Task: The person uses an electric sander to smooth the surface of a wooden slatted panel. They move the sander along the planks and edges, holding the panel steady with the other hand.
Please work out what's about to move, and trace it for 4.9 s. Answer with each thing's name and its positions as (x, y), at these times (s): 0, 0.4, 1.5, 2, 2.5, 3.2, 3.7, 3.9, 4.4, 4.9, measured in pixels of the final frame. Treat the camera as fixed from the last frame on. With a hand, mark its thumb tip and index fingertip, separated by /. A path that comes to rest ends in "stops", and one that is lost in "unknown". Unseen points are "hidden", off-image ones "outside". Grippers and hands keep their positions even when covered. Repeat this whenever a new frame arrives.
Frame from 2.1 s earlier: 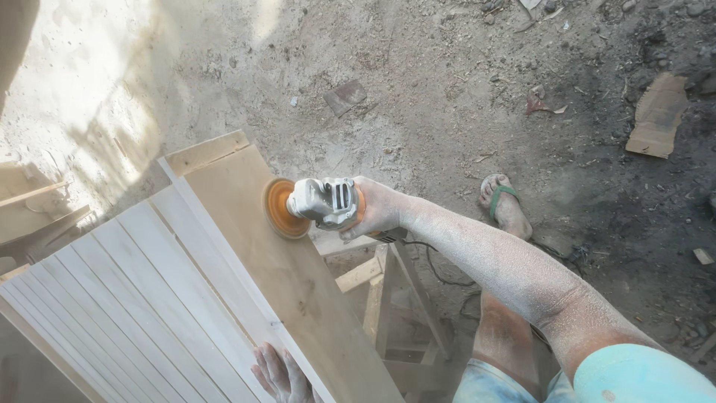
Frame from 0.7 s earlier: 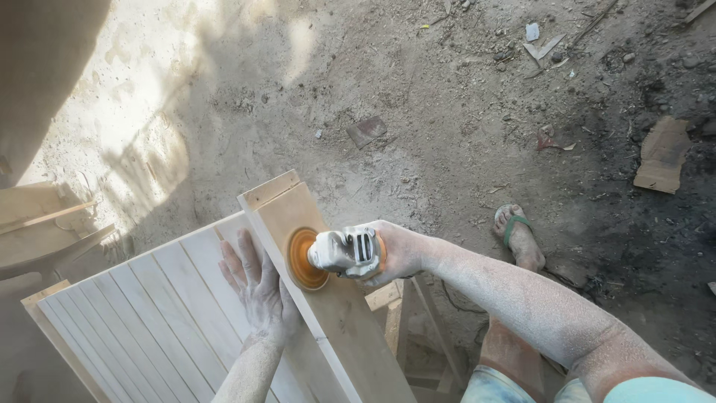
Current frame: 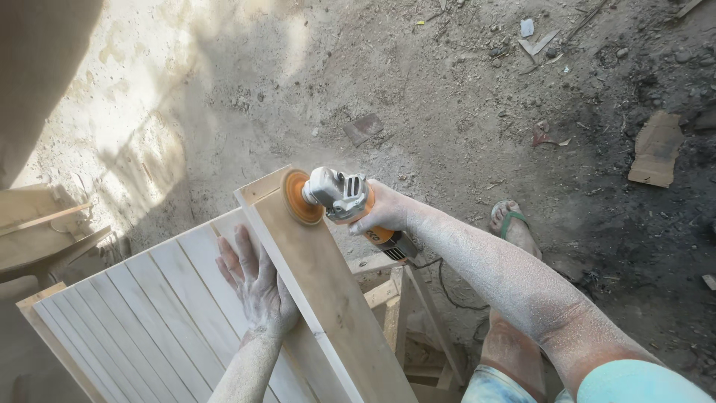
orange and grey electric sander: (350, 203) (392, 283) (347, 250) (384, 328) (347, 192) outside (412, 306) (412, 310) (417, 332) outside
right hand: (351, 233)/(332, 209) (396, 320)/(377, 290) (363, 285)/(337, 258) (391, 353)/(368, 327) (354, 226)/(336, 205) outside (416, 336)/(392, 307) (418, 340)/(392, 312) (420, 357)/(399, 333) outside

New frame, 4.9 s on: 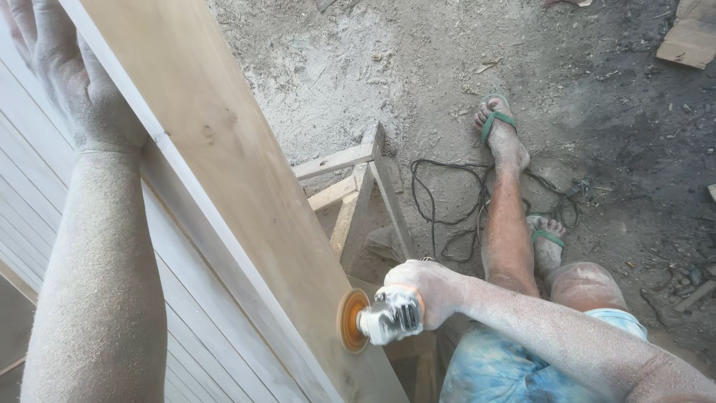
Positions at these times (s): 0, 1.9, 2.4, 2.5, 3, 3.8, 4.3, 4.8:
orange and grey electric sander: (394, 316) (394, 338) (302, 153) (303, 166) (380, 339) outside (298, 130) (298, 100)
left hand: (94, 18)/outside (105, 18)/outside (103, 11)/outside (98, 8)/outside (99, 7)/outside (110, 30)/outside (103, 22)/outside (97, 13)/outside
right hand: (405, 332)/(392, 305) (405, 354)/(388, 326) (309, 206)/(290, 167) (309, 214)/(282, 164) (405, 354)/(375, 322) outside (308, 165)/(271, 123) (301, 137)/(280, 101)

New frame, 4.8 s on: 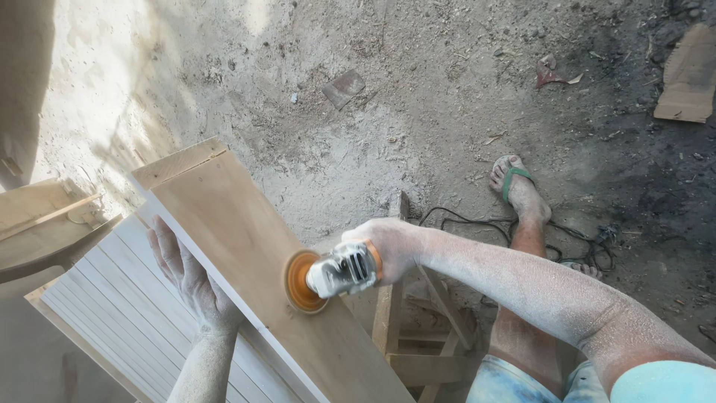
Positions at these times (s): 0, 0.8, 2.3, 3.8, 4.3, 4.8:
orange and grey electric sander: (348, 270) (353, 267) (314, 216) (344, 316) (271, 201) (380, 312)
left hand: (213, 249)/(184, 215) (210, 248)/(185, 212) (213, 255)/(184, 218) (216, 248)/(185, 212) (219, 253)/(190, 217) (165, 255)/(154, 212)
right hand: (354, 298)/(336, 274) (364, 292)/(339, 260) (328, 252)/(295, 215) (348, 348)/(325, 324) (293, 232)/(263, 209) (389, 345)/(359, 314)

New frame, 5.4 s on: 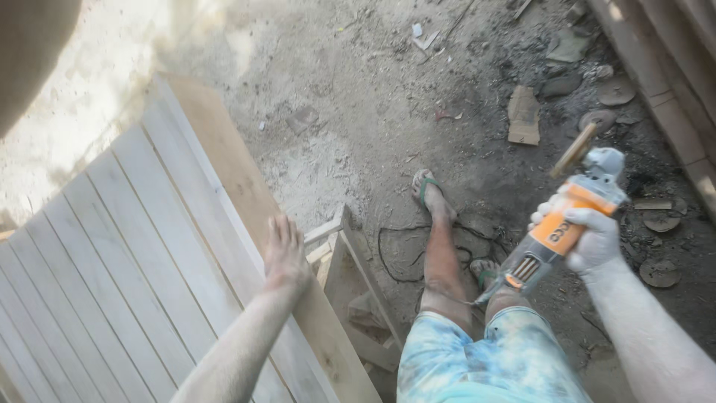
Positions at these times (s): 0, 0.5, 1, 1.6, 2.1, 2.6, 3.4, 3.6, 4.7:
orange and grey electric sander: (568, 218) outside outside outside outside (233, 183) (166, 43) (132, 12) outside
left hand: (302, 256)/(299, 224) (361, 385)/(358, 348) (268, 203)/(257, 171) (337, 369)/(357, 352) outside (399, 382)/(367, 346) (284, 272)/(297, 266) (274, 212)/(237, 240) outside
right hand: (568, 215)/(561, 196) outside outside outside (170, 1)/outside (258, 200)/(251, 188) (188, 63)/(184, 55) (152, 42)/(152, 34) outside

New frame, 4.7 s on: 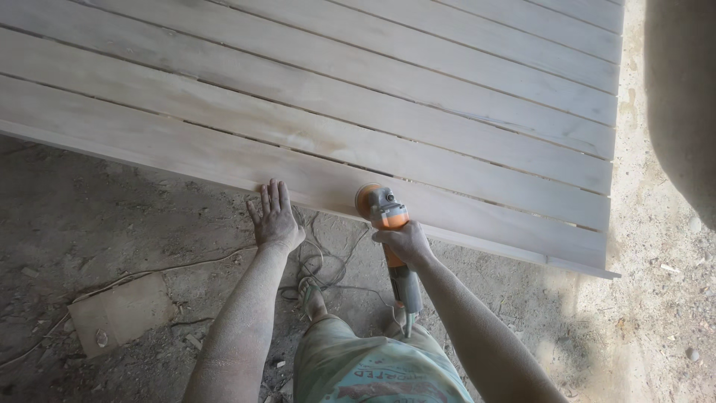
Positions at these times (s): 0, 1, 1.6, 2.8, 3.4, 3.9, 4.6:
orange and grey electric sander: (392, 228) (581, 208) (545, 180) (607, 223) (616, 229) (613, 229) (525, 196)
left hand: (293, 221)/(278, 178) (381, 236)/(370, 240) (394, 229)/(385, 228) (388, 234)/(380, 232) (388, 232)/(379, 231) (388, 232)/(379, 232) (397, 233)/(389, 232)
right hand: (378, 234)/(383, 227) (566, 208)/(569, 210) (538, 192)/(539, 192) (593, 223)/(594, 229) (600, 223)/(600, 231) (599, 224)/(599, 231) (529, 208)/(531, 211)

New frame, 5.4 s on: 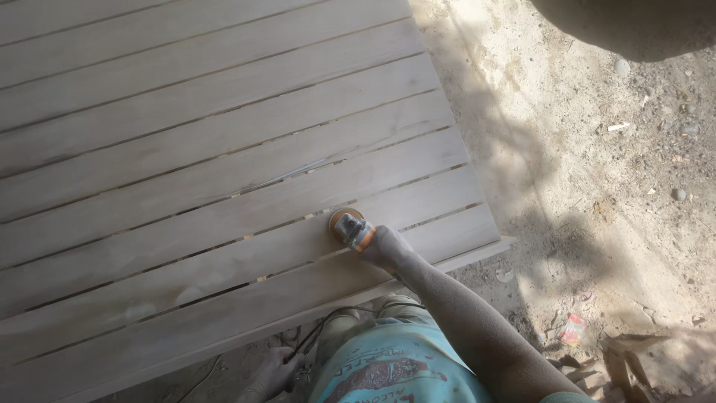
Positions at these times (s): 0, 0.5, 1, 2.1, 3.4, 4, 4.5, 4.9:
orange and grey electric sander: (360, 235) (511, 163) (498, 162) (486, 180) (394, 200) (445, 190) (384, 193) (281, 216)
left hand: (301, 354)/(294, 366) (371, 317)/(370, 320) (504, 295)/(494, 297) (538, 294)/(528, 297) (557, 378)/(535, 358) outside outside outside
right hand: (372, 243)/(383, 235) (496, 175)/(499, 172) (510, 173)/(505, 162) (501, 185)/(495, 178) (410, 211)/(404, 198) (457, 208)/(456, 193) (397, 208)/(396, 193) (298, 226)/(291, 217)

